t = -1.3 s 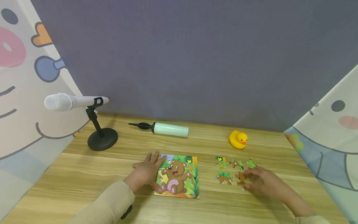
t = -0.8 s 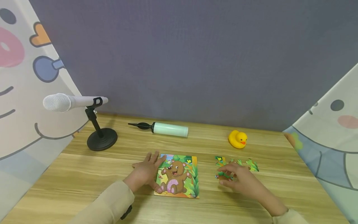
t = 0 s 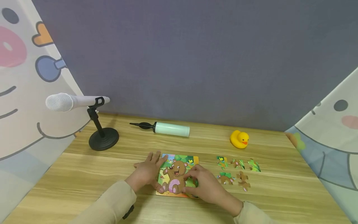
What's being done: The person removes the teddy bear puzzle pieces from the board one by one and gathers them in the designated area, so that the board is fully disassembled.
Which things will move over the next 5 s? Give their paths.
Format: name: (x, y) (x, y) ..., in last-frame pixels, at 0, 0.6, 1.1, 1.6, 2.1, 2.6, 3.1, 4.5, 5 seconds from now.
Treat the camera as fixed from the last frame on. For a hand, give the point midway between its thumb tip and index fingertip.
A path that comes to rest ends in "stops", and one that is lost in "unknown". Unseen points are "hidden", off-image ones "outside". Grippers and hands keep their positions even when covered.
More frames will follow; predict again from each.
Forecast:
pink and brown bear belly puzzle piece: (178, 189) (178, 186) (179, 185) (180, 185) (189, 176) (204, 175) (227, 174) (259, 182) (259, 182)
right hand: (182, 189) (180, 192) (185, 187) (185, 188) (192, 182) (208, 180) (232, 178) (267, 189) (262, 181)

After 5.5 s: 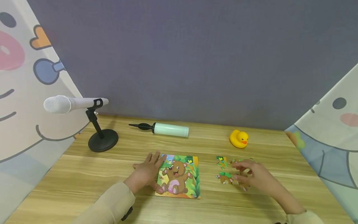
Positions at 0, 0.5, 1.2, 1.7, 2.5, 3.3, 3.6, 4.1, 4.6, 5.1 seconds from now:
blue sky corner puzzle piece: (167, 162) (167, 162) (167, 162) (167, 162) (167, 162) (168, 161) (171, 161) (179, 167) (192, 174) (210, 181)
right hand: (234, 175) (206, 175) (179, 172) (169, 173) (170, 168) (173, 169) (176, 167) (183, 171) (196, 178) (215, 186)

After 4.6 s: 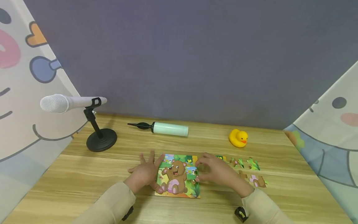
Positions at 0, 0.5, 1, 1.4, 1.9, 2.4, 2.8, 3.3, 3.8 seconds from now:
blue sky corner puzzle piece: (192, 174) (210, 181) (226, 190) (228, 194) stops
right hand: (195, 178) (215, 185) (231, 196) (234, 201) (233, 203) (223, 188) (204, 179) (183, 179) (169, 179)

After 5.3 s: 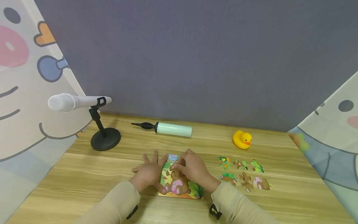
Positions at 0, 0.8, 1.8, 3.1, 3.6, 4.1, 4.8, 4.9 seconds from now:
bear mouth and paw puzzle piece: (175, 170) (178, 169) (195, 172) (251, 196) (255, 203) stops
right hand: (175, 172) (177, 174) (195, 177) (254, 201) (259, 209) (258, 208) (228, 189) (223, 188)

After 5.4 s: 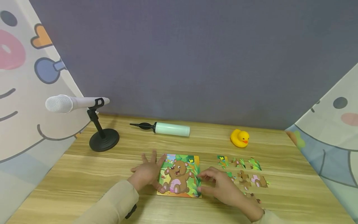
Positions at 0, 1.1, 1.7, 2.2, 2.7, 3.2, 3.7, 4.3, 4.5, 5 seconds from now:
yellow bear foot corner puzzle piece: (165, 186) (165, 186) (168, 183) (175, 180) (175, 180) (176, 181) (193, 179) (227, 184) (242, 185) (264, 194)
right hand: (197, 187) (170, 192) (172, 190) (180, 184) (180, 186) (181, 186) (197, 184) (233, 189) (248, 191) (272, 199)

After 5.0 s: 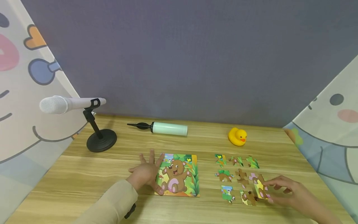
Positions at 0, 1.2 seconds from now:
yellow bear foot corner puzzle piece: (261, 192) (268, 199)

